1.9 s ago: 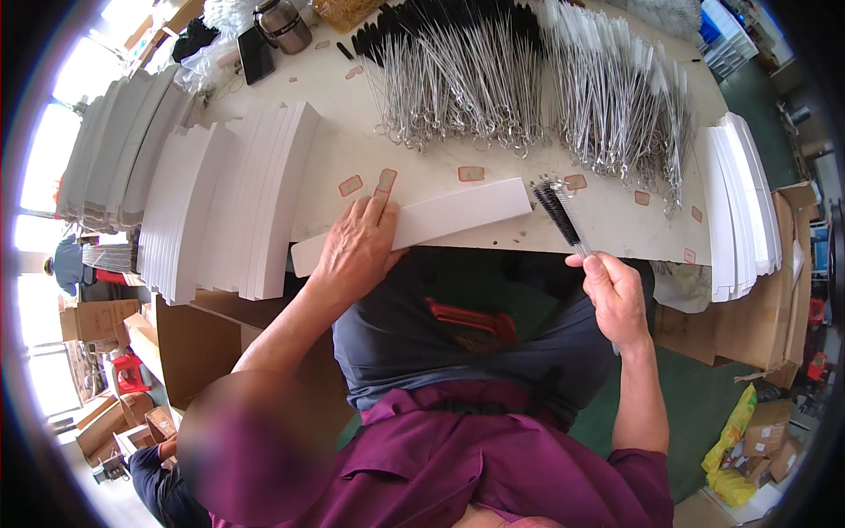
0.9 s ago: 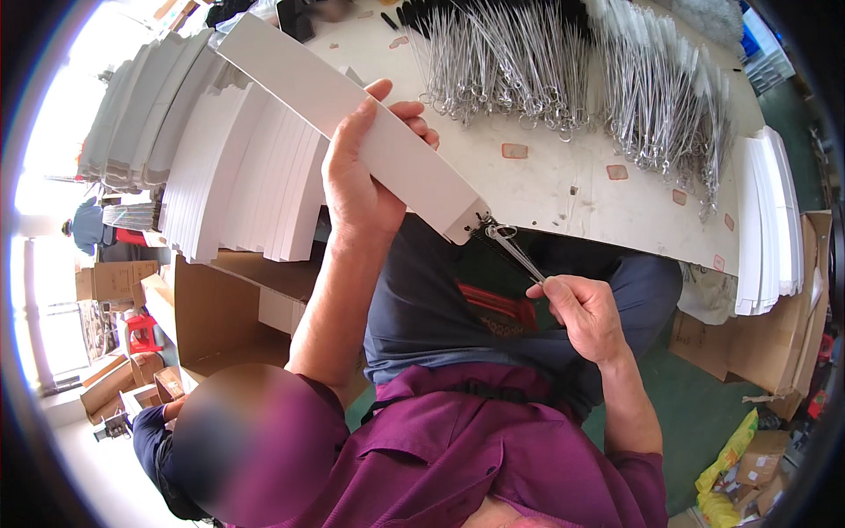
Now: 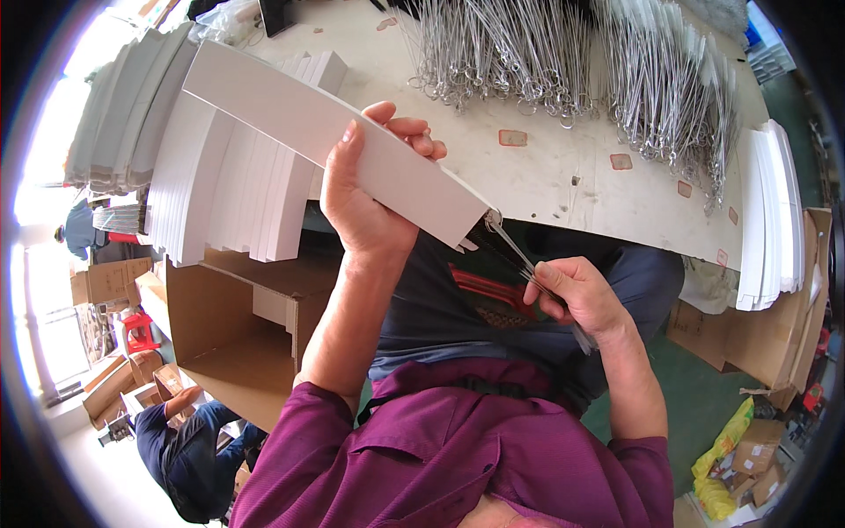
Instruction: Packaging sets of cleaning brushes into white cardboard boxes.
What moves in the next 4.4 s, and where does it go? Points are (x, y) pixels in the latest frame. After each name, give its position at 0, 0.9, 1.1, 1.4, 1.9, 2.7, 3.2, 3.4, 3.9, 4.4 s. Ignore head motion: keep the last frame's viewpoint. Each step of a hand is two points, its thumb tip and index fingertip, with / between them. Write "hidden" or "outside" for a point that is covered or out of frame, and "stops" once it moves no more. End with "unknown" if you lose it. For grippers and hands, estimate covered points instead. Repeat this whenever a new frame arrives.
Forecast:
long white cardboard box: (341, 143) (404, 209) (434, 241) (432, 282) (436, 285) (437, 285) (440, 289) (440, 291) stops
bundle of black and white brushes: (526, 264) (564, 266) (585, 276) (566, 281) (557, 266) (523, 262) (524, 260) (528, 253) (517, 254) hidden
left hand: (343, 131)/(389, 107) (451, 213)/(481, 213) (492, 336)/(489, 317) (489, 306)/(506, 252) (482, 295)/(484, 249) (481, 295)/(481, 247) (490, 298)/(489, 255) (491, 303)/(493, 256) (491, 298)/(486, 251) (498, 299)/(500, 243)
right hand: (538, 264)/(526, 301) (513, 263)/(521, 243) (533, 273)/(545, 257) (514, 289)/(529, 272) (660, 215)/(666, 210) (567, 247)/(551, 241) (535, 257)/(536, 245) (520, 257)/(532, 236) (516, 265)/(520, 238) (531, 282)/(514, 264)

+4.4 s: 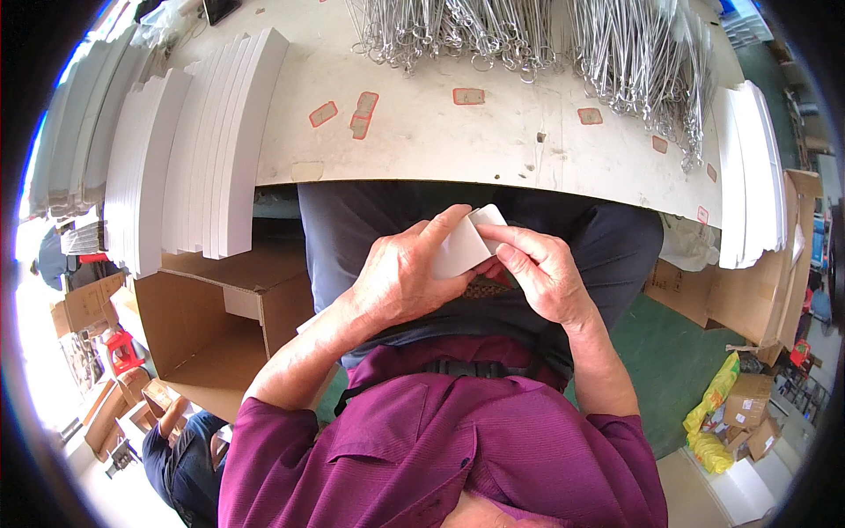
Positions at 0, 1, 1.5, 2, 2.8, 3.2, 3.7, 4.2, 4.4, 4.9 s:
long white cardboard box: (400, 276) (405, 281) (406, 282) (402, 284) (392, 291) (388, 280) (154, 170) (163, 162) stops
left hand: (466, 271)/(463, 210) (471, 271)/(467, 212) (467, 272)/(462, 221) (467, 273)/(460, 219) (465, 270)/(456, 215) (405, 277)/(401, 244) (182, 148)/(170, 148) (170, 152)/(158, 139) (206, 132)/(194, 110) (356, 135)/(354, 113)
right hand: (501, 250)/(480, 231) (489, 244)/(485, 237) (491, 230)/(489, 240) (484, 237)/(483, 235) (466, 250)/(466, 215) (502, 205)/(493, 176) (509, 162)/(499, 158) (501, 174)/(495, 173) (603, 178)/(601, 173) (711, 236)/(736, 229)

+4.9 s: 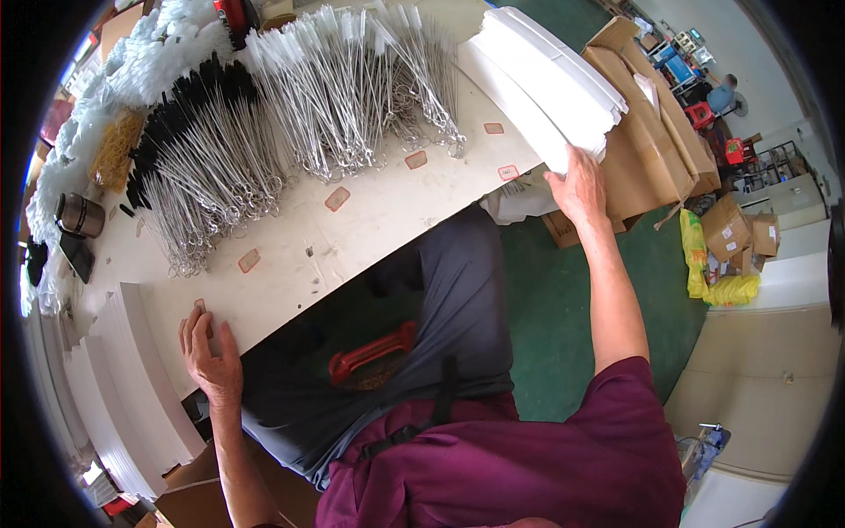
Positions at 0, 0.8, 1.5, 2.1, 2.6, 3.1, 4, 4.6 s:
long white cardboard box: (528, 99) (352, 117) (290, 323) (277, 337) (267, 332) (272, 333) (288, 320) (282, 300)
left hand: (218, 328)/(206, 314) (241, 338)/(230, 323) (334, 329)/(314, 273) (324, 320)/(302, 279) (318, 323)/(302, 274) (324, 326)/(306, 280) (309, 337)/(278, 289) (291, 324)/(256, 281)
right hand: (551, 173)/(568, 146) (480, 216)/(494, 169) (384, 313)/(351, 275) (363, 300)/(364, 265) (362, 286)/(357, 276) (363, 272)/(357, 286) (366, 303)/(339, 256) (345, 286)/(318, 245)

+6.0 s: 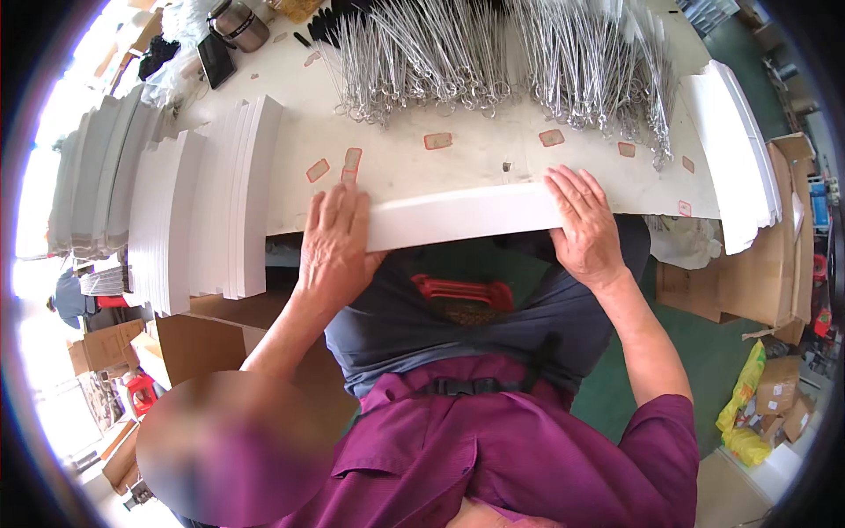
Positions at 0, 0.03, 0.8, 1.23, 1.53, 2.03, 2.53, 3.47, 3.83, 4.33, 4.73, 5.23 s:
long white cardboard box: (456, 215) (454, 220) (415, 272) (414, 298) (407, 315) (411, 321) (413, 325) (419, 319) (419, 315) (411, 270) (408, 179) (406, 173)
left hand: (381, 238)/(360, 188) (383, 248)/(367, 200) (455, 280)/(436, 236) (468, 286)/(462, 228) (464, 289)/(455, 237) (474, 290)/(457, 247) (480, 294)/(451, 227) (469, 294)/(450, 256) (464, 295)/(449, 250) (441, 285)/(426, 230) (410, 204)/(403, 156) (461, 103)/(437, 97)
right hand: (544, 221)/(546, 174) (548, 224)/(546, 180) (493, 255)/(508, 220) (476, 269)/(478, 262) (468, 276)/(471, 274) (470, 273)/(469, 251) (464, 265)/(466, 261) (466, 267)/(469, 258) (452, 282)/(458, 242) (502, 224)/(507, 192) (502, 177)/(518, 138) (496, 178)/(513, 145)

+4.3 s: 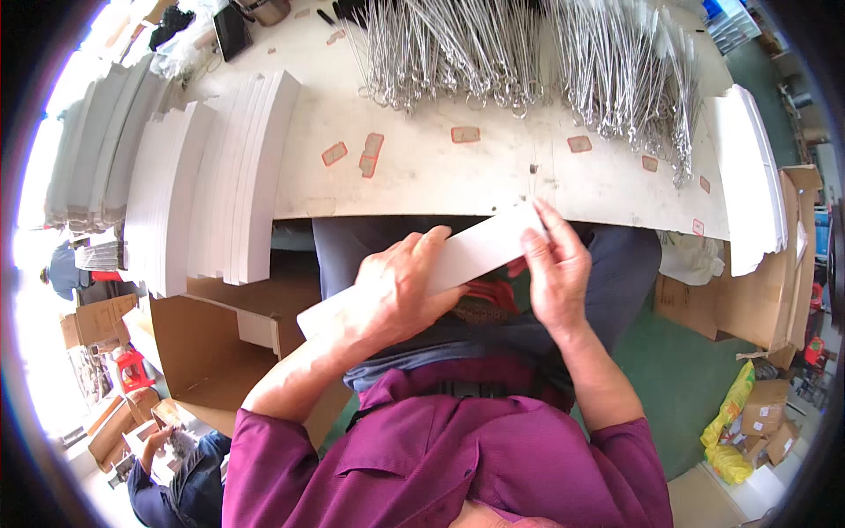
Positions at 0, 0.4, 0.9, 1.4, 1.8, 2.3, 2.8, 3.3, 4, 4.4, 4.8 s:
long white cardboard box: (425, 269) (430, 175) (429, 168) stops
bunch of black-bristled brushes: hidden hidden hidden (416, 34) (403, 35) (370, 27) (520, 82) (559, 167) (595, 156) (628, 186) (650, 198)
left hand: (459, 288)/(448, 231) (432, 201)/(430, 151) (493, 103)/(469, 94) (444, 80)/(437, 87) (422, 82)/(408, 95) (360, 91)/(348, 110) (407, 186)/(385, 207) (422, 187)/(438, 192) (482, 194)/(479, 229) (503, 243)/(509, 261) (563, 238)/(561, 238)
right hand: (527, 231)/(533, 198) (530, 183)/(550, 145) (523, 184)/(543, 152) (525, 185)/(544, 153) (520, 155)/(535, 114) (426, 96)/(435, 47) (499, 95)/(453, 85) (571, 143)/(538, 135) (577, 165)/(552, 158) (661, 161)/(627, 145) (669, 175)/(645, 165)

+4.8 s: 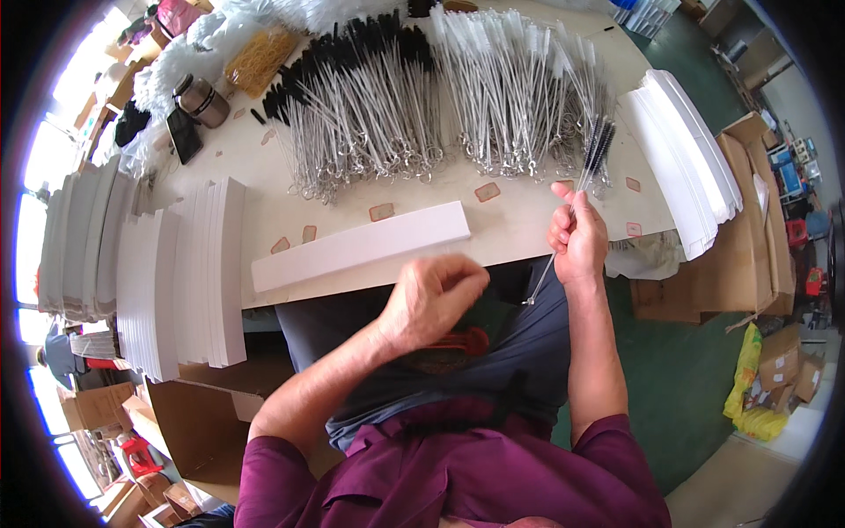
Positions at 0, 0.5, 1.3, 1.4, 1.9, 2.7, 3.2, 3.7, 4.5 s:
bunch of black-bristled brushes: (570, 218) (567, 213) (565, 213) (564, 206) (544, 133) (518, 115) (451, 262) (457, 282) (473, 290)
bunch of white-bristled brushes: hidden hidden (532, 110) (531, 107) (524, 86) (377, 238) (429, 289) (447, 286) (472, 297)
left hand: (482, 283)/(483, 282) (520, 190)/(529, 162) (520, 168)/(505, 163) (511, 155)/(501, 151) (481, 132)/(475, 135) (166, 123)/(189, 133) (337, 182)/(337, 200) (365, 204)/(360, 213) (367, 280)/(345, 238)
right hand: (583, 190)/(558, 187) (577, 195)/(554, 192) (571, 195)/(548, 198) (570, 187)/(547, 192) (550, 97)/(535, 103) (518, 93)/(493, 124) (456, 254)/(438, 287) (460, 284)/(444, 309) (470, 292)/(460, 318)

